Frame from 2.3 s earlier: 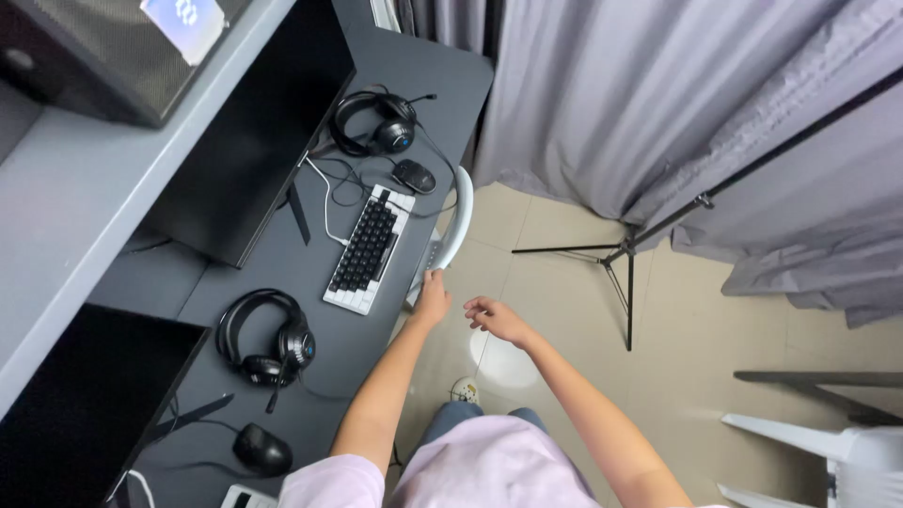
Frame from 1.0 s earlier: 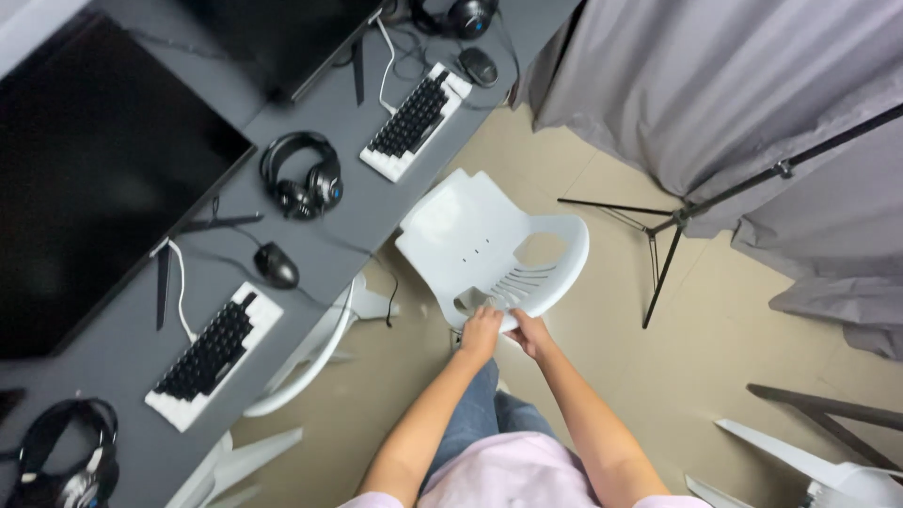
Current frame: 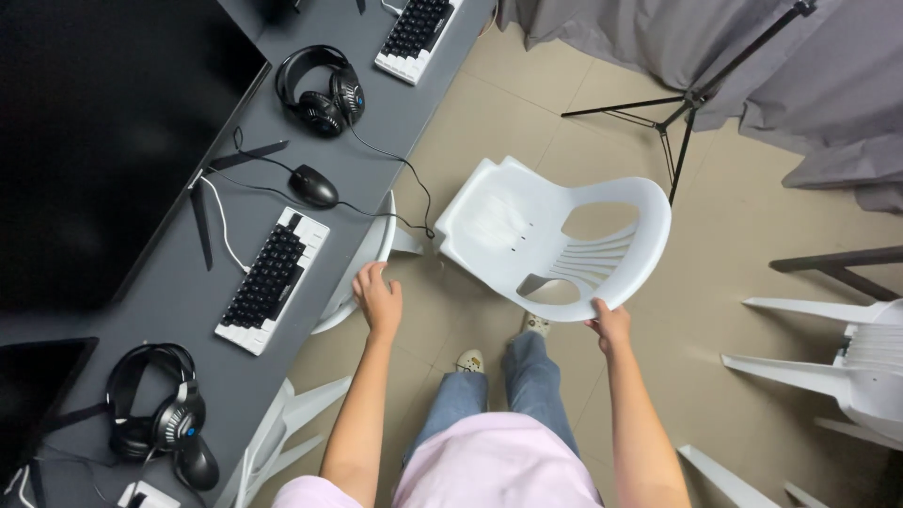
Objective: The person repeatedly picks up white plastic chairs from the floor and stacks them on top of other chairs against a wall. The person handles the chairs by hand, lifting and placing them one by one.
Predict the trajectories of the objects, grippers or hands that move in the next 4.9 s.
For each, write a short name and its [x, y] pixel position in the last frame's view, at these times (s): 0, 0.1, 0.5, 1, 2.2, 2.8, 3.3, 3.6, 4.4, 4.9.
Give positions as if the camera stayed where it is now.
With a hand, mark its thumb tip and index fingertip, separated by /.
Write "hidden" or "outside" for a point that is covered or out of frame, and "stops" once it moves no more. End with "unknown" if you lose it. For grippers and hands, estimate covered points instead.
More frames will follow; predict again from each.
white plastic chair: [543, 243] [546, 252] [558, 299] [568, 314] [605, 352] stops
white plastic chair: [367, 261] [367, 261] [365, 268] [372, 280] [442, 355] [422, 384] [403, 423] [414, 459] [593, 468] [693, 393]
left hand: [394, 281]/[388, 265] [382, 284]/[366, 265] [381, 296]/[364, 277] [398, 304]/[393, 292] [498, 424]/[489, 401] [436, 443]/[430, 450] [425, 507]/outside outside outside outside/[829, 463]
right hand: [594, 298]/[594, 298] [597, 312]/[597, 312] [616, 371]/[615, 373] [642, 380]/[649, 379] [495, 392]/[496, 383] [462, 424]/[464, 415] [469, 414]/[467, 406] [509, 443]/[503, 425] [771, 470]/[743, 443] [866, 380]/[838, 365]

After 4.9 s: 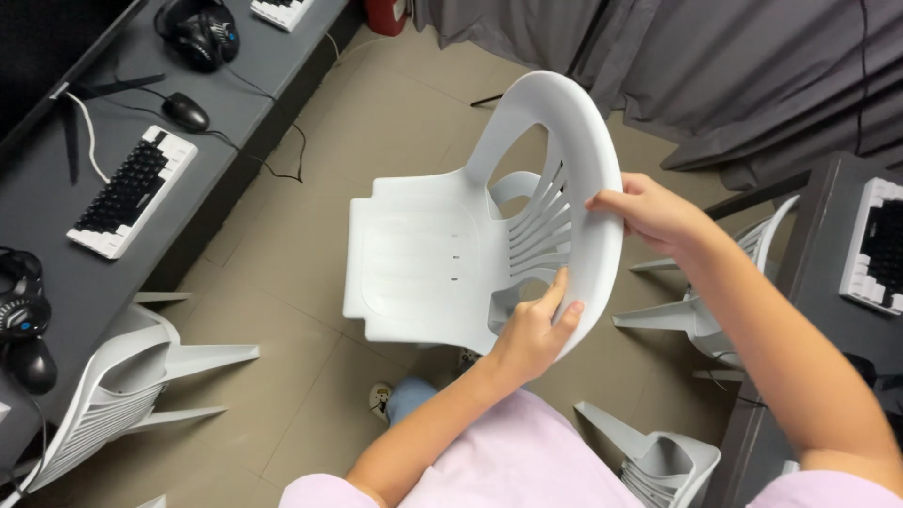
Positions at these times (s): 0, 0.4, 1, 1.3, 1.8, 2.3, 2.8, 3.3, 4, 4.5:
white plastic chair: [514, 190] [514, 190] [514, 190] [514, 190] [514, 190] [511, 272] [461, 292] [368, 312] [216, 500] outside
white plastic chair: [487, 247] [491, 247] [513, 250] [514, 261] [501, 271] [501, 277] [454, 294] [369, 319] [279, 493] outside
left hand: [578, 304]/[561, 266] [557, 284]/[549, 261] [622, 299]/[597, 273] [618, 310]/[594, 283] [586, 319]/[572, 293] [497, 294]/[506, 294] [433, 228]/[456, 238] [307, 283]/[341, 264] outside outside
right hand: [592, 199]/[583, 200] [562, 229]/[557, 222] [622, 247]/[610, 228] [615, 264]/[600, 248] [580, 280]/[582, 258] [572, 283]/[572, 283] [501, 306]/[513, 293] [415, 326]/[419, 294] [283, 482]/[239, 473] outside

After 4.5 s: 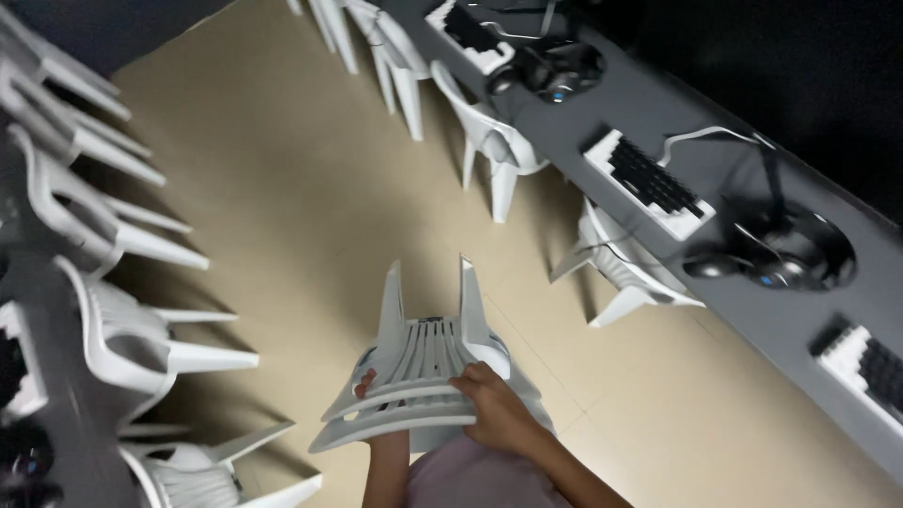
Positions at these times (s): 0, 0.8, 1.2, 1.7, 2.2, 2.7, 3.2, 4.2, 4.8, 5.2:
white plastic chair: [430, 364] [337, 240] [291, 193] [257, 145] [230, 69] outside outside outside outside outside
white plastic chair: [423, 409] [373, 290] [329, 233] [290, 185] [271, 115] [220, 22] [207, 4] outside outside outside
left hand: [354, 392]/[366, 380] [320, 342]/[320, 338] [264, 267]/[266, 262] [231, 229]/[229, 221] [226, 148]/[211, 149] [149, 34]/[153, 26] [156, 47]/[160, 42] outside outside outside
right hand: [472, 429]/[454, 383] [406, 252]/[367, 234] [355, 136]/[352, 162] [307, 121]/[313, 134] [289, 55]/[291, 62] outside outside outside outside outside

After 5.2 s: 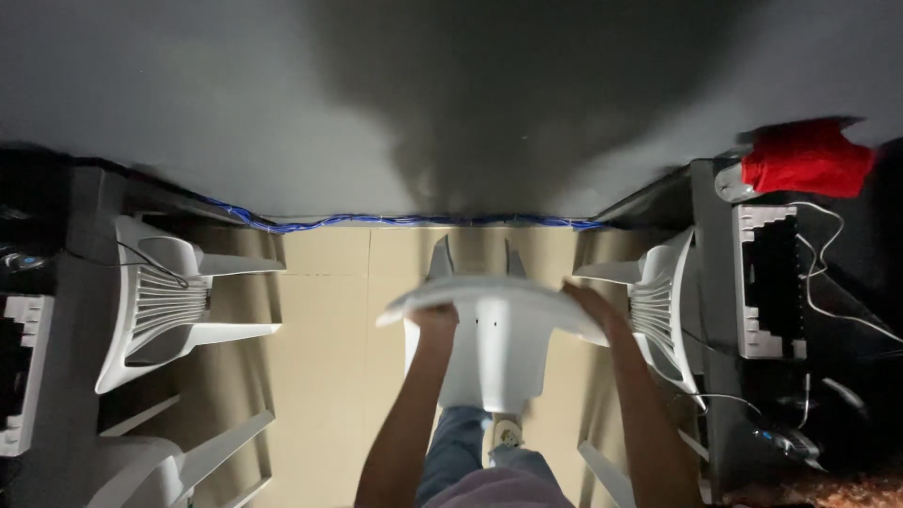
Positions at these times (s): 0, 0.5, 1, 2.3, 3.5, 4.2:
white plastic chair: [487, 325] [473, 257] [463, 267] hidden hidden hidden
white plastic chair: [487, 319] [474, 250] [465, 258] hidden hidden hidden
left hand: [400, 296]/[419, 280] [408, 204]/[420, 198] [422, 272]/[441, 271] outside outside outside
right hand: [561, 283]/[555, 301] [543, 214]/[562, 179] [508, 276]/[531, 248] outside outside outside

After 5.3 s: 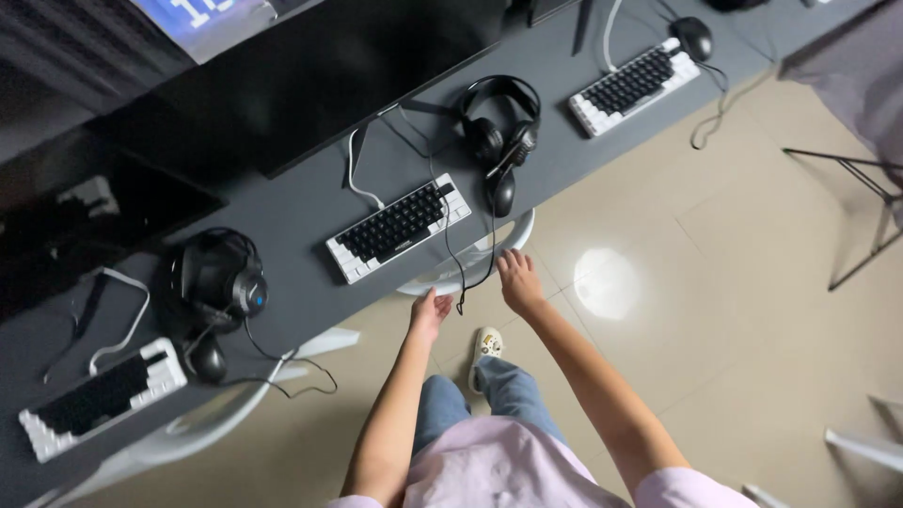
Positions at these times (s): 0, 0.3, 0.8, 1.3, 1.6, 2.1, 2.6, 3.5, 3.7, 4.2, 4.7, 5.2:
white plastic chair: [473, 257] [464, 277] [460, 304] [487, 356] [503, 393] [511, 430] [496, 429] [496, 429] [496, 429] [496, 429] [496, 429] hidden
white plastic chair: [212, 416] [212, 416] [212, 416] [212, 416] [212, 416] [212, 416] [212, 416] [300, 453] [312, 488] outside outside outside
left hand: [434, 286]/[441, 290] [427, 310]/[433, 316] [408, 389]/[415, 388] [403, 469]/[412, 464] outside outside [247, 402]/[266, 395] outside outside outside outside outside
right hand: [505, 274]/[499, 257] [492, 286]/[484, 277] [479, 383]/[477, 375] [472, 488]/[472, 469] outside outside outside outside outside outside outside outside

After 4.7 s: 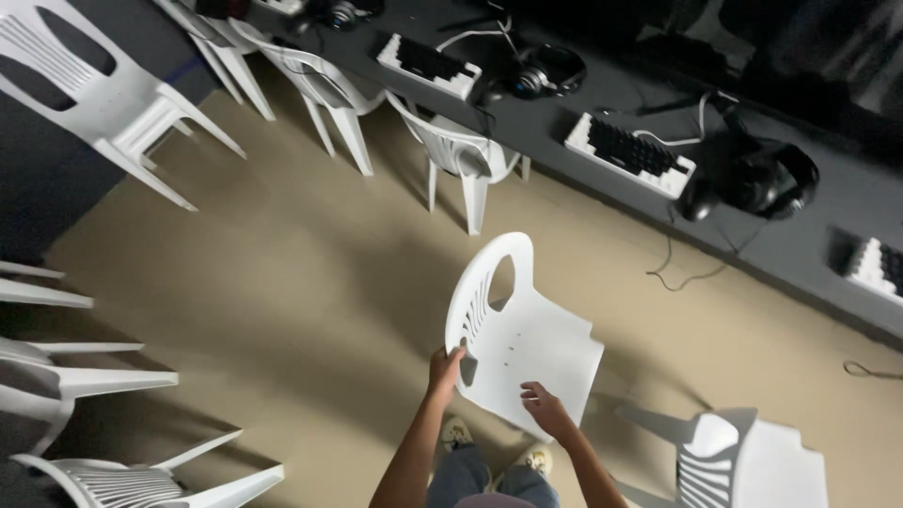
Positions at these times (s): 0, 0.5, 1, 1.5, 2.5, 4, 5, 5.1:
white plastic chair: [511, 341] [410, 325] [288, 296] [159, 192] outside [14, 27] [6, 57] [2, 55]
left hand: [462, 347]/[465, 346] [390, 315]/[389, 302] [216, 252]/[207, 256] [19, 168]/[35, 186] outside outside outside outside
right hand: [523, 399]/[522, 384] [486, 327]/[487, 316] [369, 207]/[372, 197] [208, 106]/[213, 107] outside outside outside outside

